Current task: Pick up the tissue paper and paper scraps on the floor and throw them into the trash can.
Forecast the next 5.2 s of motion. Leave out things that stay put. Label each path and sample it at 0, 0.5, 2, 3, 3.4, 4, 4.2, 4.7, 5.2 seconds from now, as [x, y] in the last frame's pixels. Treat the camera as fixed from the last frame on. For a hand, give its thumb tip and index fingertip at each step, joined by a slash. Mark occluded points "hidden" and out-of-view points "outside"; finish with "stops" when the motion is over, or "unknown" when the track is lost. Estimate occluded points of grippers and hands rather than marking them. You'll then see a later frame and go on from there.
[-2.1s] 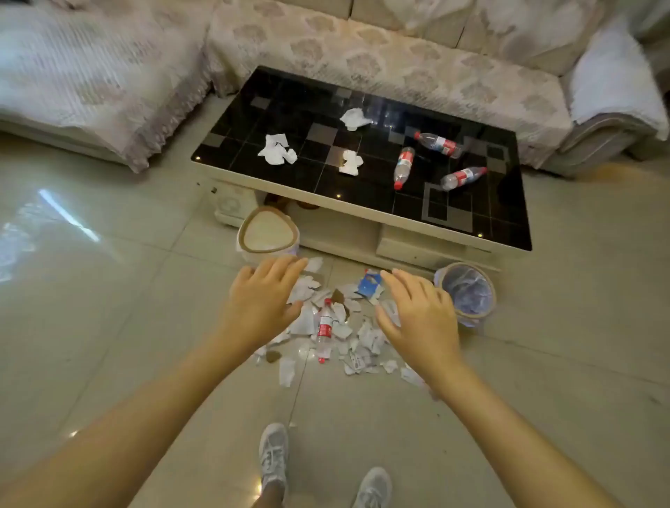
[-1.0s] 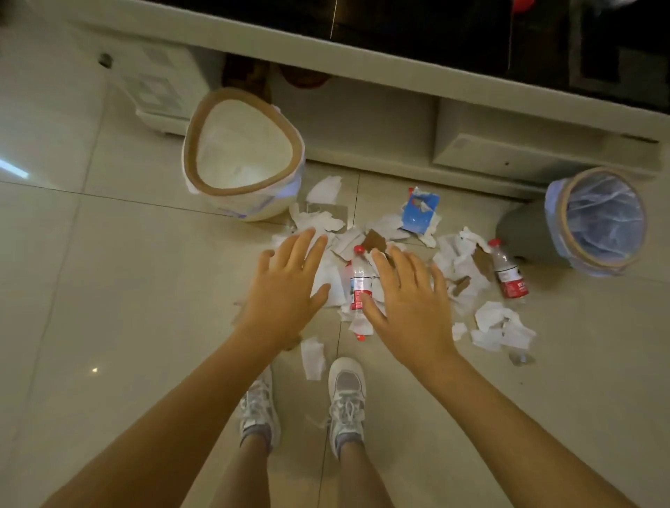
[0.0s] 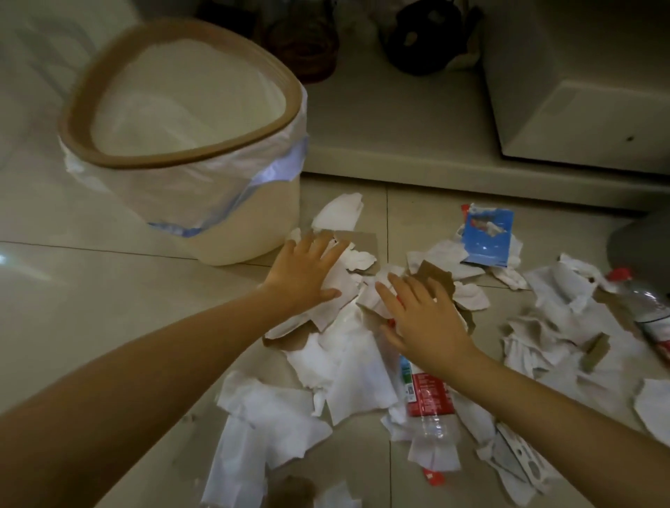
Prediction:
crumpled tissue with silver wrapper: [354, 258] [349, 256] [317, 261] [296, 215] [242, 86] [186, 32] [178, 21] hidden hidden
left hand: [343, 288]/[347, 232] [308, 287]/[328, 270] [283, 273]/[298, 269] [237, 244]/[264, 222] [184, 102]/[187, 66] [148, 88]/[154, 44] [157, 92]/[159, 51] [201, 96]/[177, 33] [348, 250]/[355, 201]
right hand: [383, 321]/[388, 286] [379, 307]/[385, 271] [338, 268]/[327, 229] [348, 251]/[335, 218] [320, 146]/[302, 88] [244, 50]/[203, 14] [195, 53]/[149, 16] [209, 91]/[198, 32] [397, 257]/[404, 203]

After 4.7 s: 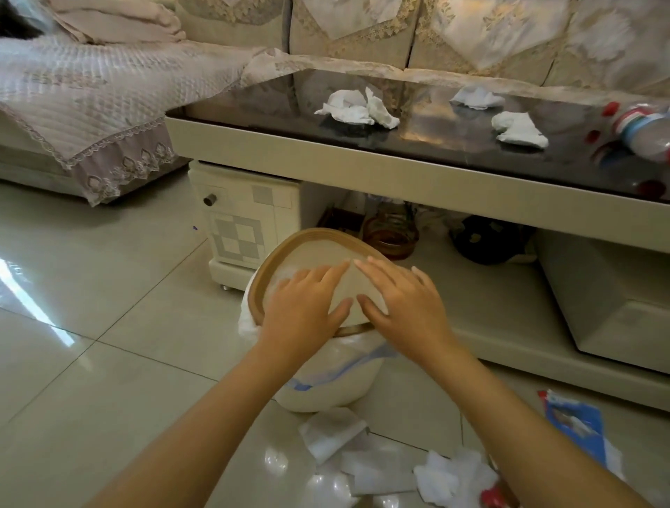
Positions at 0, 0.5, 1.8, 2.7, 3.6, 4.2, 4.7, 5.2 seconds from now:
small folded white tissue: [440, 479] [440, 479] [469, 465] [457, 404] [323, 234] hidden hidden hidden
brown cardboard scrap with tissue: hidden hidden [522, 485] [503, 432] [360, 247] hidden hidden hidden
left hand: [353, 295]/[346, 256] [446, 436]/[454, 388] [461, 481]/[458, 456] [407, 433]/[440, 407] [317, 270]/[322, 248] [319, 284]/[316, 270] [417, 366]/[411, 324] outside/[544, 444]
right hand: [358, 292]/[358, 256] [497, 456]/[502, 399] outside/[512, 468] [520, 490]/[511, 424] [381, 265]/[353, 237] [332, 297]/[320, 272] [425, 374]/[426, 322] outside/[577, 506]

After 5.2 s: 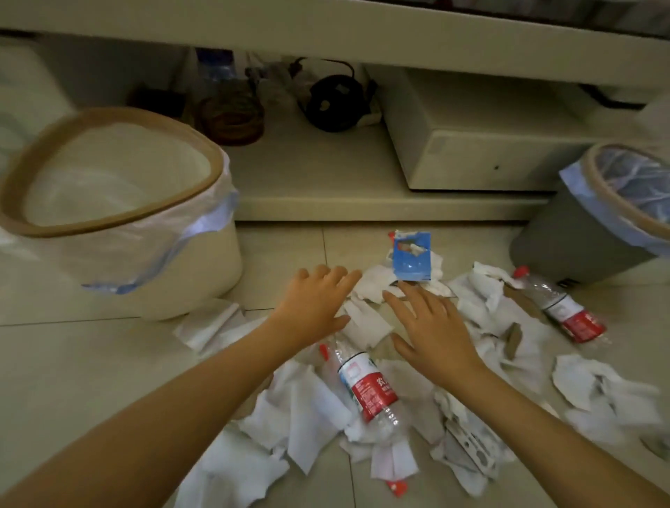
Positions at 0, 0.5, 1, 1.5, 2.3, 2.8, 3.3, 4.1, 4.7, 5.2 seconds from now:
blue torn wrapper: [411, 256] [411, 256] [414, 250] [392, 271] [380, 279] [367, 266] [345, 220] [91, 97] hidden hidden
white tissue scrap: [375, 282] [375, 282] [393, 277] [365, 267] [347, 274] [337, 265] [293, 223] hidden hidden hidden
left hand: [354, 310]/[362, 261] [372, 311]/[381, 265] [378, 292]/[393, 265] [357, 283]/[371, 249] [329, 287]/[352, 257] [308, 282]/[340, 247] [245, 266]/[292, 219] [113, 165]/[92, 119] [123, 179]/[140, 150] [298, 281]/[301, 238]
right hand: [395, 343]/[390, 296] [409, 311]/[410, 280] [409, 280]/[417, 252] [382, 306]/[385, 284] [371, 300]/[374, 268] [373, 304]/[364, 273] [355, 260]/[337, 216] [145, 145]/[77, 79] [175, 190]/[157, 147] [332, 286]/[325, 245]

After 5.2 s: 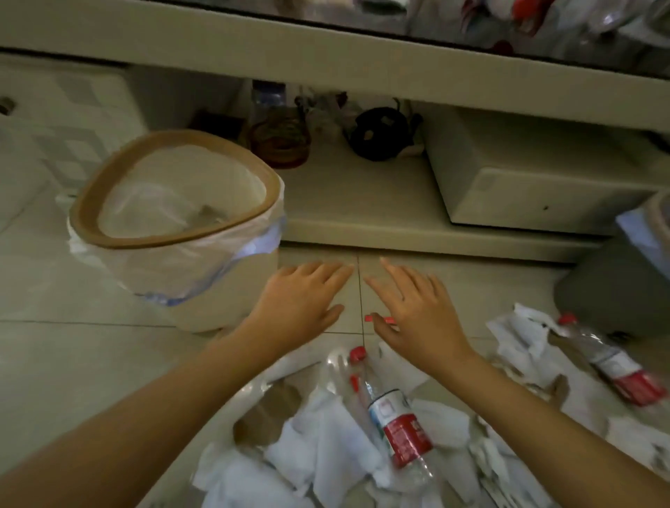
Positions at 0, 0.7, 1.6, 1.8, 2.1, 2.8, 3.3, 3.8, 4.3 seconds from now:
tissue bunch with red wrapper strip: [417, 339] [417, 339] [428, 348] [429, 346] [420, 349] [429, 352] [418, 351] [413, 347] [409, 343]
left hand: [341, 310]/[347, 267] [405, 377]/[424, 324] [415, 364]/[428, 324] [418, 370]/[429, 316] [412, 337]/[419, 334] [425, 355]/[423, 315] [421, 340]/[426, 327] [413, 328]/[418, 326] [421, 336]/[414, 313]
right hand: [374, 318]/[370, 276] [467, 420]/[467, 374] [439, 373]/[447, 343] [444, 363]/[448, 342] [441, 361]/[444, 340] [441, 354]/[453, 337] [439, 357]/[439, 330] [436, 347]/[428, 335] [427, 349]/[430, 336]

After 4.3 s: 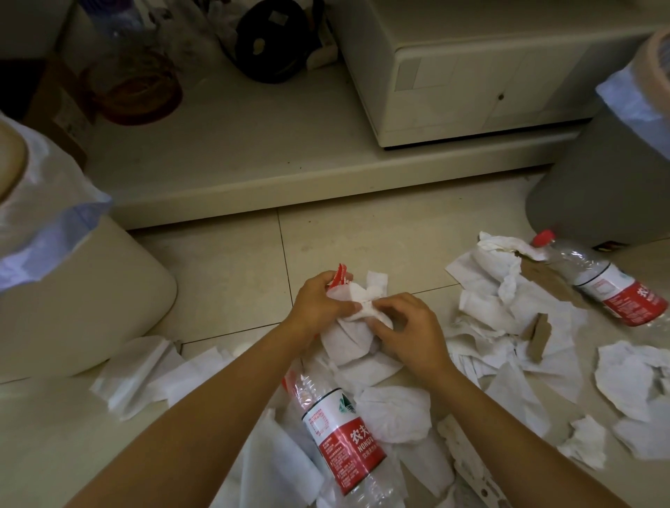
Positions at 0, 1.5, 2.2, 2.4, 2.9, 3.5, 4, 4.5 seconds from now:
tissue bunch with red wrapper strip: [356, 312] [67, 241] [73, 245] outside outside outside outside outside
folded white tissue sheet: [136, 375] [138, 376] [124, 383] [45, 329] outside hidden hidden hidden
left hand: [361, 308]/[352, 278] outside outside outside outside outside [190, 353]/[188, 268] [355, 371]/[359, 287]
right hand: [370, 322]/[372, 305] [174, 387]/[114, 378] [133, 395]/[69, 395] [12, 367]/outside outside outside [267, 341]/[242, 293] [424, 371]/[407, 313]

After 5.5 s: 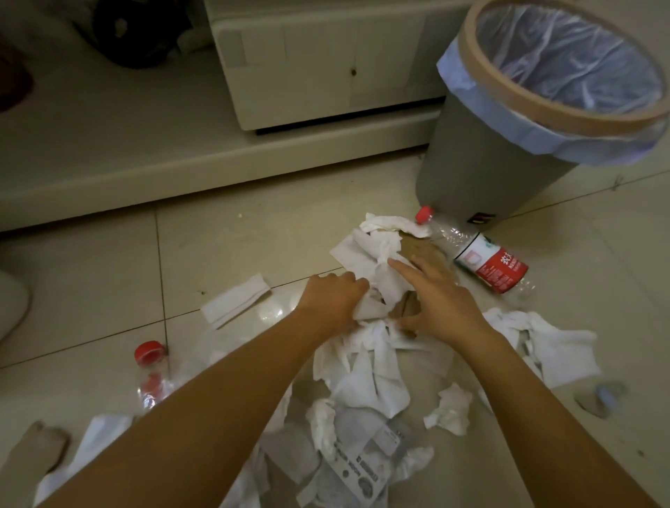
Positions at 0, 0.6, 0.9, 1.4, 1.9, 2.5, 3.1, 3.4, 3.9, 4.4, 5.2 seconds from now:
limp white tissue: [366, 306] [317, 327] [305, 337] [235, 285] [31, 259] outside outside hidden hidden hidden hidden
twisted white tissue bunch: [383, 251] [375, 268] [364, 263] [302, 233] [151, 204] outside outside hidden hidden hidden hidden
left hand: [361, 322]/[361, 286] [332, 326]/[331, 304] [312, 309]/[327, 299] [224, 275]/[243, 264] [12, 286]/[26, 246] outside outside outside outside [98, 331]/[86, 250] [297, 336]/[252, 263]
right hand: [393, 322]/[392, 255] [387, 330]/[367, 299] [379, 315]/[360, 287] [317, 294]/[304, 260] [192, 283]/[157, 239] outside outside outside outside [212, 305]/[211, 255] [339, 292]/[350, 242]

